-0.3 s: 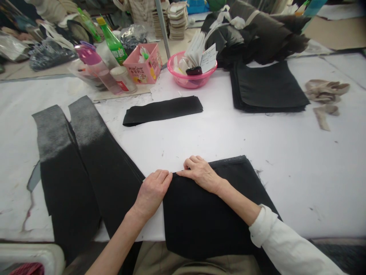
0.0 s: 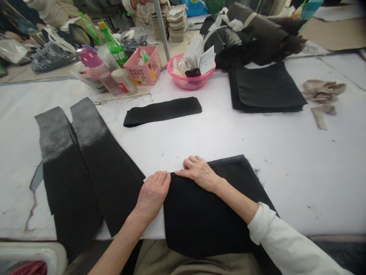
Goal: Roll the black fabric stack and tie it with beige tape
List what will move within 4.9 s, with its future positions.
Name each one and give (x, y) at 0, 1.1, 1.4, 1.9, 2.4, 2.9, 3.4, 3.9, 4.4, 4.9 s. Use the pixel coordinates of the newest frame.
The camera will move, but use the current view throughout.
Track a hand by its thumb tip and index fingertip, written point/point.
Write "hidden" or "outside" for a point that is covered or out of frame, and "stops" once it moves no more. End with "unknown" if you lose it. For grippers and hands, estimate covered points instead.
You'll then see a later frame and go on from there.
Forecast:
left hand: (165, 182)/(170, 176) (167, 193)/(173, 181) (169, 190)/(174, 177) (170, 188)/(177, 176) (171, 186)/(179, 174) (164, 187)/(166, 177) (166, 182)/(164, 175) (164, 177)/(167, 175) stops

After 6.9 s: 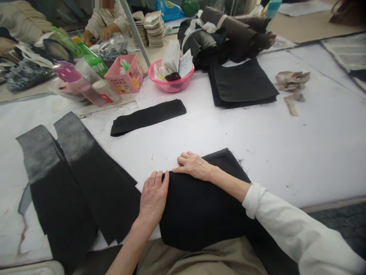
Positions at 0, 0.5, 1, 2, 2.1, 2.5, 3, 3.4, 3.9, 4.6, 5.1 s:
left hand: (162, 185)/(168, 172) (166, 184)/(173, 170) (169, 181)/(178, 168) (178, 176)/(186, 165) (178, 176)/(186, 164) (178, 176)/(188, 164) (182, 174)/(193, 163) (186, 173)/(196, 162) (190, 170)/(199, 159) (198, 167)/(207, 157) (202, 165)/(210, 155)
right hand: (179, 170)/(173, 171) (188, 166)/(182, 167) (191, 165)/(185, 166) (199, 162)/(194, 162) (199, 162)/(194, 163) (200, 162)/(193, 164) (205, 161)/(198, 162) (209, 160)/(202, 160) (213, 158)/(207, 158) (218, 155)/(211, 156) (221, 154)/(214, 155)

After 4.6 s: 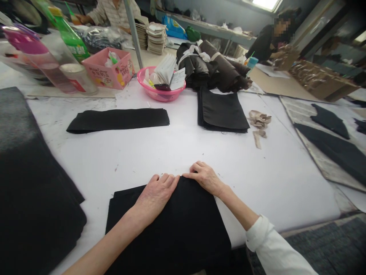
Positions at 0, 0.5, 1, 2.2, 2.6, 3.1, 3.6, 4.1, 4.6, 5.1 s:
black fabric stack: (170, 231) (170, 227) (170, 224) (171, 223) (172, 222) (171, 223) (173, 222) (173, 223) (172, 223) (169, 229)
left hand: (168, 186)/(179, 176) (173, 184)/(183, 175) (179, 182)/(187, 175) (184, 180)/(193, 173) (187, 180)/(195, 174) (187, 180)/(197, 172) (188, 179)/(198, 172) (191, 179)/(201, 172) (192, 179)/(201, 171) (175, 185)/(185, 175)
right hand: (190, 175)/(183, 175) (194, 175)/(187, 175) (199, 174)/(193, 173) (204, 174)/(197, 172) (204, 174)/(197, 171) (207, 172)/(202, 172) (208, 173)/(203, 173) (210, 175)/(203, 173) (214, 175)/(203, 171) (215, 174)/(206, 170)

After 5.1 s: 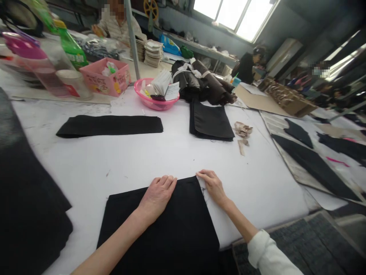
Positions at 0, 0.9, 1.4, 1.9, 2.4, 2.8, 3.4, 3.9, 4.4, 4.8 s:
black fabric stack: (161, 231) (163, 235) (163, 256) outside outside outside outside outside outside outside
left hand: (168, 189)/(178, 179) (167, 192)/(176, 183) (165, 204)/(172, 192) (169, 218)/(170, 220) (157, 230)/(157, 221) (155, 230)/(160, 224) (154, 232)/(158, 226) (153, 230)/(156, 227) (160, 232)/(164, 221) (162, 231)/(164, 225)
right hand: (205, 178)/(197, 174) (197, 184)/(199, 176) (196, 198)/(197, 185) (180, 220)/(180, 206) (169, 224)/(166, 223) (166, 227)/(163, 225) (165, 227)/(162, 227) (166, 228)/(163, 230) (173, 226)/(169, 227) (171, 228)/(167, 229)

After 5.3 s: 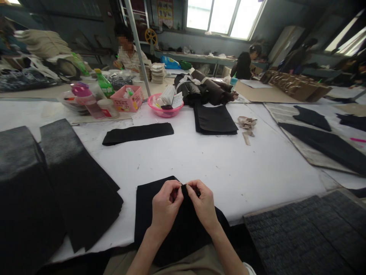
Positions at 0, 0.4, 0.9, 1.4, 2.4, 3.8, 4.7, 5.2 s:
black fabric stack: (180, 224) (179, 223) (178, 222) (177, 222) (178, 217) (185, 207) (180, 202) (180, 189)
left hand: (180, 190)/(181, 188) (180, 187)/(182, 184) (181, 188)/(182, 191) (181, 190)/(182, 194) (185, 191)/(185, 192) (169, 175)/(170, 174) (158, 183)/(160, 177) unknown
right hand: (189, 186)/(187, 188) (189, 186)/(187, 188) (186, 191)/(184, 187) (189, 185)/(187, 187) (187, 188)/(184, 188) (211, 157)/(207, 158) (200, 170)/(196, 170) unknown

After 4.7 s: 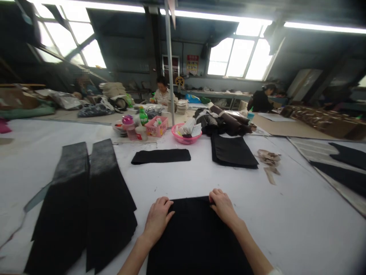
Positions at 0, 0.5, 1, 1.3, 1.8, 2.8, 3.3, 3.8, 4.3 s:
black fabric stack: (194, 241) (195, 224) (196, 210) (200, 252) (203, 247) (196, 234) (193, 228) (185, 216) (185, 216)
black fabric panel: hidden hidden hidden hidden hidden (295, 205) (281, 222) (266, 242) (247, 266)

